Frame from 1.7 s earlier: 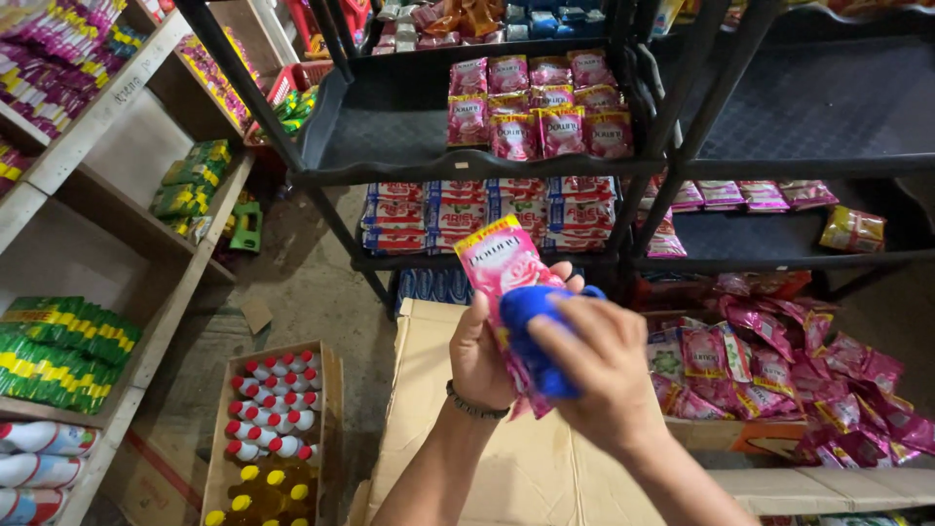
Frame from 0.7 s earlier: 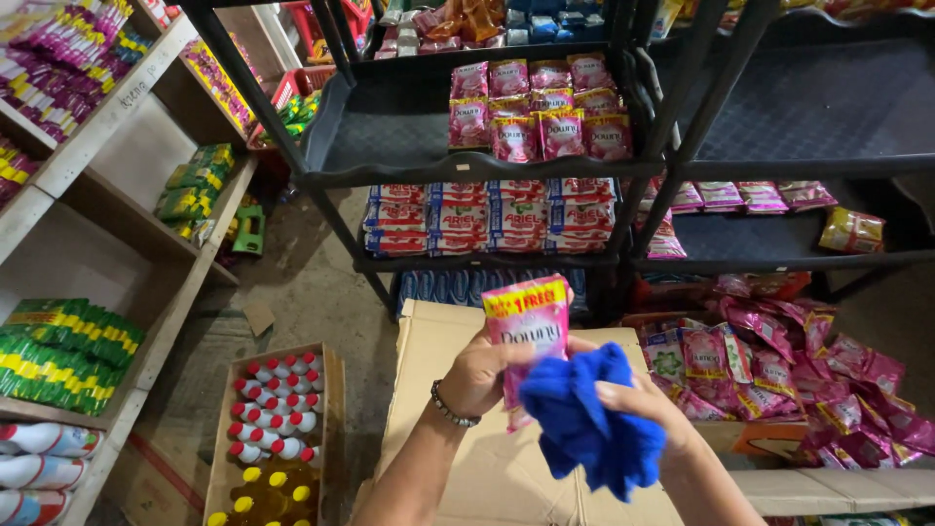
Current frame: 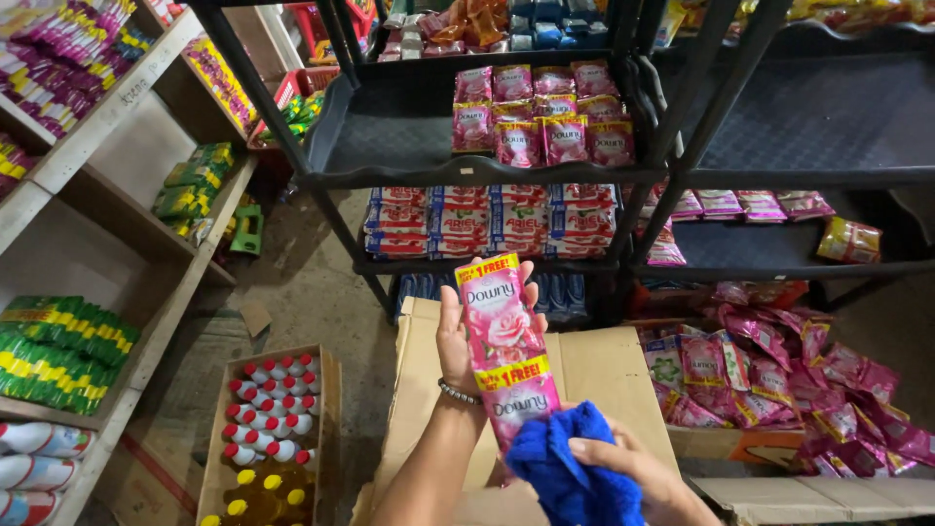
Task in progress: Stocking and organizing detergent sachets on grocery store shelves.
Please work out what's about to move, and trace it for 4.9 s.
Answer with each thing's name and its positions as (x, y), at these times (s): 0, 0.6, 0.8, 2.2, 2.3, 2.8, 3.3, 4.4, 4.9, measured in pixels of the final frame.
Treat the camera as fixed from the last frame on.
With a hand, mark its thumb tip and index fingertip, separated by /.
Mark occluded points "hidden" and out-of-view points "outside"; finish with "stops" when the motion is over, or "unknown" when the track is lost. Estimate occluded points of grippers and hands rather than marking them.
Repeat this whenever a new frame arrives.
pink Downy sachet strip: (508, 358) (550, 386) (553, 363) (472, 315) (464, 311) (514, 339) (516, 393) (510, 336) (508, 341)
blue cleaning cloth: (573, 468) (616, 351) (518, 366) (555, 475) (572, 463) (568, 442) (578, 403) (515, 388) (588, 430)
left hand: (445, 285)/(490, 255) (499, 299)/(541, 267) (510, 310)/(554, 284) (418, 277)/(441, 233) (405, 269)/(429, 220) (476, 284)/(516, 212) (460, 329)/(533, 349) (460, 309)/(535, 304) (453, 287)/(529, 285)
right hand: (580, 451)/(552, 418) (605, 379)/(623, 298) (509, 399)/(507, 337) (570, 489)/(535, 447) (590, 479)/(548, 438) (578, 460)/(530, 378) (576, 385)/(553, 386) (519, 426)/(502, 376) (585, 452)/(567, 383)

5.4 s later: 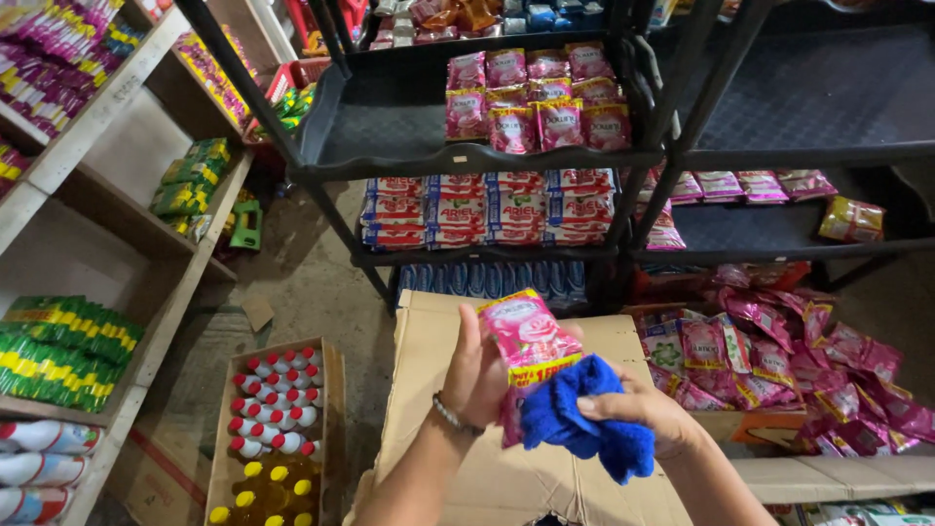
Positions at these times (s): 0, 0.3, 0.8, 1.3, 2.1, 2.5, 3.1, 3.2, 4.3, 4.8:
pink Downy sachet strip: (529, 351) (518, 346) (498, 314) (475, 324) (499, 309) (516, 297) (508, 295) (502, 312) (420, 337) (414, 331)
blue cleaning cloth: (584, 416) (582, 412) (532, 360) (554, 413) (677, 311) (667, 314) (592, 365) (583, 398) (515, 464) (515, 464)
left hand: (454, 304)/(543, 306) (473, 310)/(545, 307) (491, 309)/(540, 297) (442, 300)/(482, 273) (472, 306)/(521, 271) (495, 296)/(547, 276) (466, 270)/(539, 253) (466, 277)/(536, 263) (366, 299)/(438, 278) (361, 293)/(436, 279)
right hand: (588, 407)/(567, 393) (585, 404)/(564, 362) (527, 394)/(521, 348) (563, 433)/(538, 391) (689, 310)/(659, 288) (669, 308)/(657, 301) (579, 386)/(565, 353) (571, 424)/(550, 381) (496, 337)/(497, 332) (481, 349)/(493, 343)

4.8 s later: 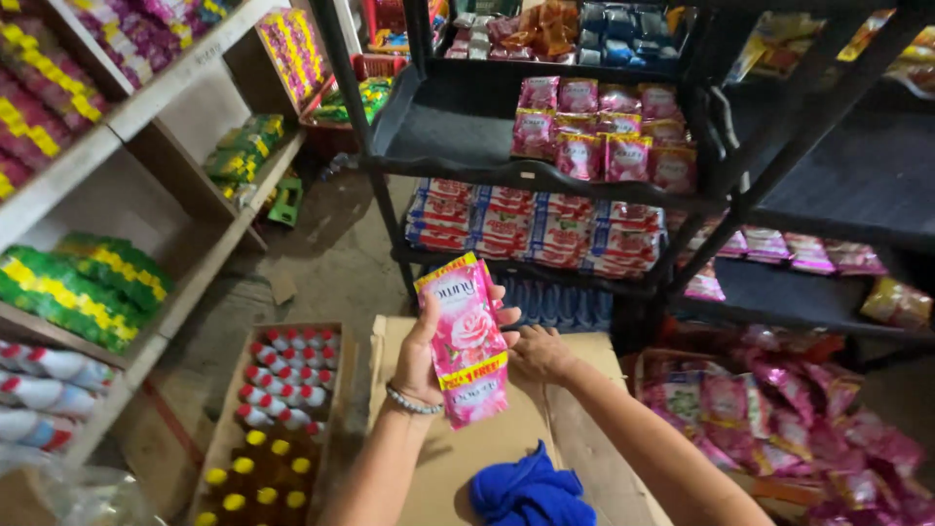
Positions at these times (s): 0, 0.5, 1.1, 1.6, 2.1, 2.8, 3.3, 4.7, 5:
pink Downy sachet strip: (466, 339) (546, 321) (595, 298) (591, 298) (586, 301) (598, 286) (577, 311) (571, 338) (573, 337)
left hand: (420, 295)/(492, 290) (501, 269)/(579, 269) (581, 331)/(602, 324) (567, 337)/(587, 316) (578, 370)/(579, 361) (590, 390)/(591, 357) (556, 310)/(567, 312) (551, 302)/(548, 305) (563, 323)/(566, 292)
right hand: (508, 362)/(519, 357) (580, 303)/(566, 329) (594, 278)/(602, 260) (618, 246)/(609, 233) (616, 242)/(595, 235) (636, 224)/(610, 228) (604, 249)/(593, 237) (601, 310)/(607, 312) (616, 300)/(616, 300)

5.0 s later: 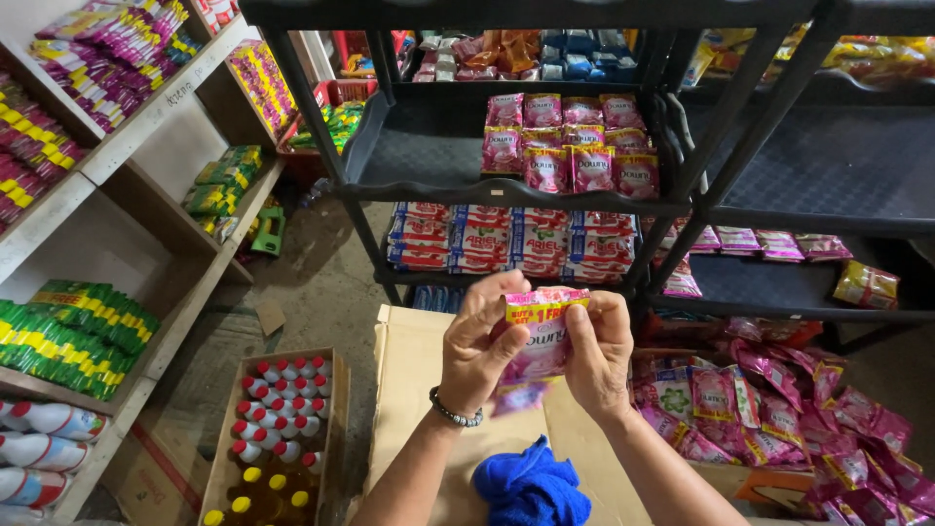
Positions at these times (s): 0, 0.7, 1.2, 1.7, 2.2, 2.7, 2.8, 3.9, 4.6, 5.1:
pink Downy sachet strip: (538, 343) (528, 333) (527, 334) (534, 298) (478, 247) (453, 167) (454, 156) (464, 139) (462, 134) (459, 130)
left hand: (527, 330)/(529, 300) (497, 278)/(503, 264) (503, 256)/(495, 249) (520, 290)/(516, 261) (466, 224)/(466, 213) (447, 154)/(455, 144) (445, 139)/(453, 134) (448, 131)/(452, 124) (452, 138)/(450, 115) (455, 126)/(451, 101)
right hand: (577, 307)/(578, 306) (555, 328)/(535, 285) (544, 313)/(545, 277) (547, 264)/(551, 245) (490, 222)/(498, 203) (467, 144)/(466, 136) (469, 132)/(469, 125) (469, 119)/(472, 105) (451, 149)/(462, 133) (457, 140)/(464, 125)

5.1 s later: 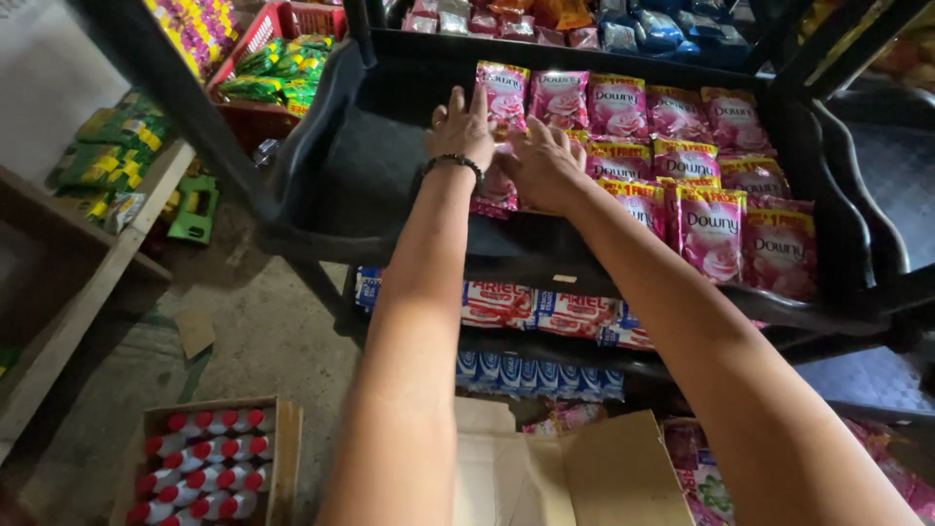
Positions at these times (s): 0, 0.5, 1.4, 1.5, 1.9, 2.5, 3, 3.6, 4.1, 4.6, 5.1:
pink Downy sachet strip: (784, 522) (784, 522) (784, 522) (784, 522) (784, 522) (784, 522) (784, 522) (771, 502) outside outside outside
left hand: (487, 126)/(483, 85) (572, 494)/(580, 487) outside outside outside outside outside outside outside outside outside
right hand: (498, 159)/(505, 132) (616, 384)/(607, 382) (656, 519)/(646, 499) outside/(653, 525) outside outside outside (760, 508)/(792, 517) outside outside unknown

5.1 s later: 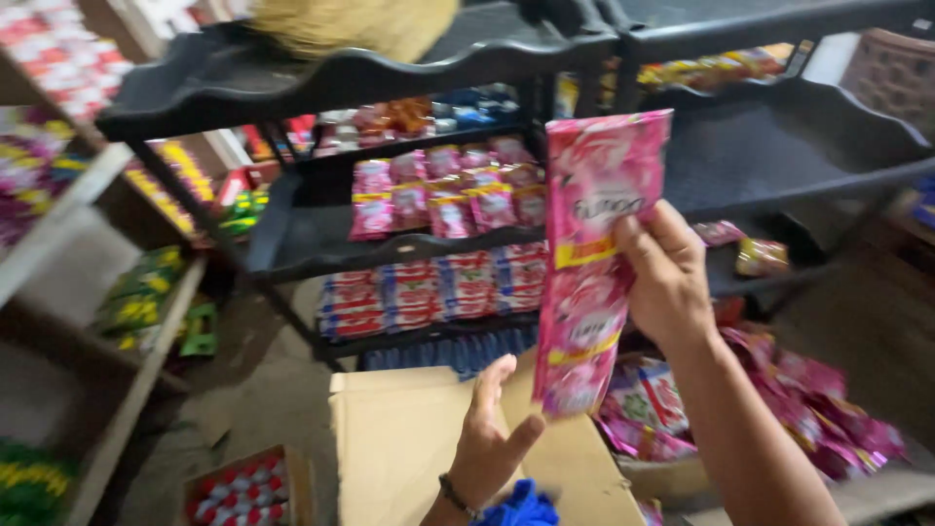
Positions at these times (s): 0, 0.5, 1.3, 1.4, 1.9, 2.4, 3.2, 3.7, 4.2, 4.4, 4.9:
pink Downy sachet strip: (592, 260) (458, 322) (456, 376) (458, 377) (458, 373) (459, 379) (457, 403) (465, 393) (467, 396) (466, 398) (469, 406)
left hand: (542, 422)/(513, 365) (467, 408)/(460, 388) (422, 372)/(443, 379) (424, 373)/(446, 382) (432, 399)/(460, 395) (441, 413)/(461, 380) (402, 343)/(428, 358) (408, 340)/(432, 368) (454, 343)/(446, 337) (460, 348)/(449, 339) (457, 354)/(446, 350)
right hand: (627, 230)/(616, 216) (471, 285)/(461, 293) (469, 283)/(445, 289) (469, 280)/(448, 291) (462, 284)/(449, 302) (458, 287)/(444, 301) (456, 319)/(434, 323) (473, 315)/(446, 325) (475, 318)/(448, 326) (483, 321)/(453, 326) (471, 356)/(454, 336)

